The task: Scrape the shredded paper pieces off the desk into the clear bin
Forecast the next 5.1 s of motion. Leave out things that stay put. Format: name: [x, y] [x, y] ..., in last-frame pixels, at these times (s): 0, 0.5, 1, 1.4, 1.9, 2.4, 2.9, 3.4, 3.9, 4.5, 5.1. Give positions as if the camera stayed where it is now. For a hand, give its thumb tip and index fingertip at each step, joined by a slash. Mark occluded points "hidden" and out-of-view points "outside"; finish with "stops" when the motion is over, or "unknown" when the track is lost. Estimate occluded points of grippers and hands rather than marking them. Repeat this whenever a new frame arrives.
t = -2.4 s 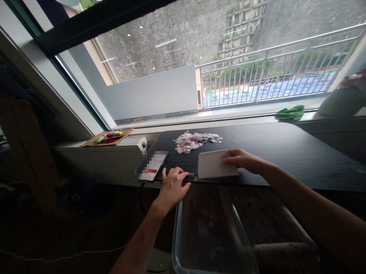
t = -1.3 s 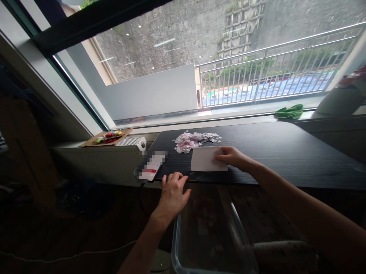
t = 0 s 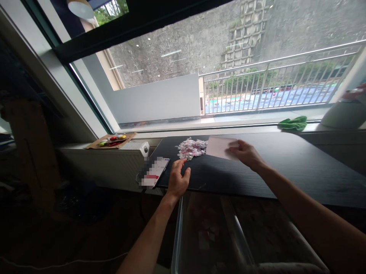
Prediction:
white plastic scraper card: [222, 148] [219, 148] [223, 149] [224, 152] [230, 159] [228, 161] [227, 165] [221, 167] [218, 174] [224, 168] [223, 168]
left hand: [188, 169]/[187, 161] [188, 170]/[184, 156] [188, 171]/[185, 156] [189, 171]/[184, 156] [188, 171]/[185, 157] [188, 171]/[185, 157] [188, 171]/[185, 157] [189, 172]/[186, 157] [203, 198]/[193, 170] stops
right hand: [227, 150]/[226, 146] [222, 149]/[221, 147] [226, 150]/[226, 148] [228, 154]/[227, 151] [236, 159]/[236, 157] [235, 163]/[234, 160] [233, 165]/[231, 162] [226, 168]/[224, 165] [223, 174]/[221, 171] [230, 169]/[228, 165] [228, 170]/[227, 167]

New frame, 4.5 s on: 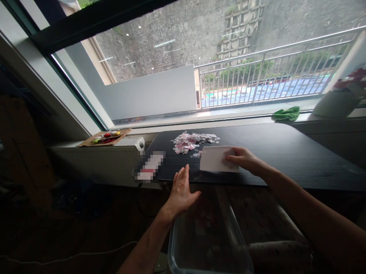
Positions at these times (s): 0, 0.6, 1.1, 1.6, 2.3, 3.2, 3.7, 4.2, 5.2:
white plastic scraper card: [218, 159] [217, 160] [218, 164] [218, 166] [218, 165] [215, 164] [231, 157] [230, 150] [223, 150]
left hand: [197, 192]/[189, 165] [197, 191]/[189, 165] [197, 191]/[189, 165] [197, 191]/[189, 165] [196, 191]/[189, 165] [197, 191]/[189, 166] [197, 181]/[198, 182] [201, 189]/[205, 193] [191, 171]/[192, 162]
right hand: [224, 160]/[223, 156] [223, 162]/[222, 158] [224, 165]/[222, 162] [224, 167]/[221, 163] [223, 166]/[225, 163] [221, 166]/[224, 165] [237, 157]/[241, 156] [236, 152]/[239, 152] [228, 151]/[230, 149]

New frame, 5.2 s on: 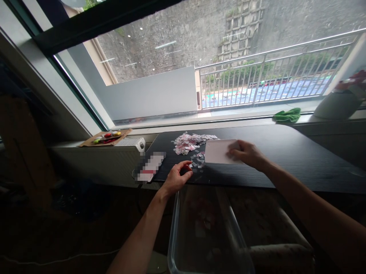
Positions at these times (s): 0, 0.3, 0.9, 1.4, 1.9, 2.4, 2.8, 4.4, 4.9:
white plastic scraper card: [223, 151] [222, 153] [227, 156] [231, 156] [226, 169] [226, 171] [219, 156] [250, 164] [234, 165]
left hand: [191, 173]/[192, 163] [191, 172]/[192, 163] [191, 173]/[191, 163] [191, 173]/[191, 163] [194, 179]/[194, 163] [195, 183]/[195, 162] [191, 178]/[190, 160] [185, 178]/[188, 160] [186, 177]/[188, 159]
right hand: [229, 153]/[230, 151] [226, 155]/[228, 152] [234, 156]/[234, 154] [239, 159]/[238, 157] [233, 170]/[232, 168] [233, 172]/[232, 169] [225, 157]/[227, 155] [258, 165]/[262, 164] [238, 165]/[242, 164]

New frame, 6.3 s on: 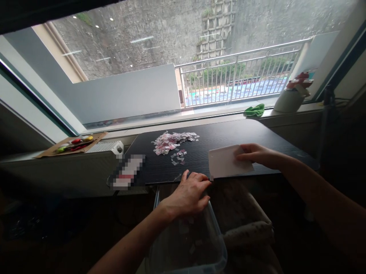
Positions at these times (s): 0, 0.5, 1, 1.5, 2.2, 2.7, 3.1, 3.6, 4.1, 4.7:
white plastic scraper card: [229, 161] [202, 152] [203, 159] [205, 163] [200, 168] [201, 166] [201, 163] [200, 158] [195, 158] [204, 157]
left hand: [208, 198]/[216, 190] [175, 179]/[180, 172] [180, 183]/[182, 172] [179, 182]/[180, 175] [177, 185]/[179, 181] [174, 185]/[177, 180] [174, 185]/[178, 180] [171, 180]/[174, 176] [171, 180]/[174, 177] [174, 181]/[175, 178]
right hand: [234, 160]/[233, 157] [207, 154]/[207, 150] [210, 159]/[208, 156] [211, 163]/[211, 160] [206, 168]/[205, 165] [207, 166]/[207, 164] [207, 165]/[208, 162] [204, 158]/[207, 156] [198, 157]/[201, 154] [210, 158]/[209, 154]

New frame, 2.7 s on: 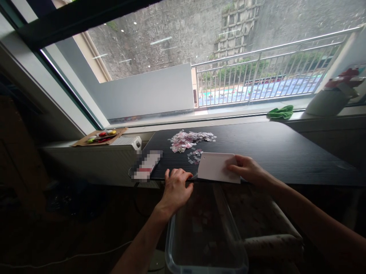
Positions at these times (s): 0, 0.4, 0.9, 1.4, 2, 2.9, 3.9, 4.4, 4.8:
white plastic scraper card: [219, 167] [219, 165] [218, 159] [212, 158] [222, 158] [218, 170] [218, 145] [227, 149] [213, 151]
left hand: [190, 183]/[193, 179] [190, 183]/[193, 179] [187, 178]/[190, 175] [187, 178]/[189, 176] [190, 180]/[191, 177] [194, 183]/[196, 180] [184, 169]/[187, 166] stops
right hand: [226, 168]/[225, 166] [226, 166]/[227, 164] [223, 159]/[225, 157] [216, 157]/[219, 155] [229, 159]/[228, 156] [224, 170]/[224, 167] [222, 146]/[223, 143] [233, 148]/[233, 147] [219, 151]/[219, 149]

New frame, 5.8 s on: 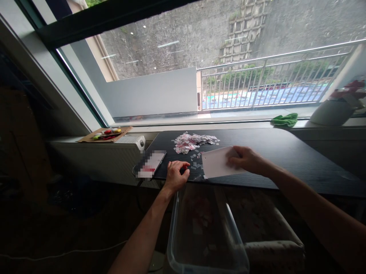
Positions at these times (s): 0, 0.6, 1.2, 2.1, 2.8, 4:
white plastic scraper card: [221, 162] [231, 155] [223, 156] [216, 161] [220, 168] [215, 160]
left hand: [186, 171]/[190, 167] [186, 171]/[189, 167] [188, 172]/[190, 169] [188, 173]/[191, 171] [188, 176]/[191, 175] [186, 179]/[188, 177]
right hand: [228, 162]/[229, 160] [238, 155]/[239, 154] [230, 158]/[229, 156] [222, 163]/[222, 159] [226, 169]/[225, 166] [219, 161]/[222, 159]

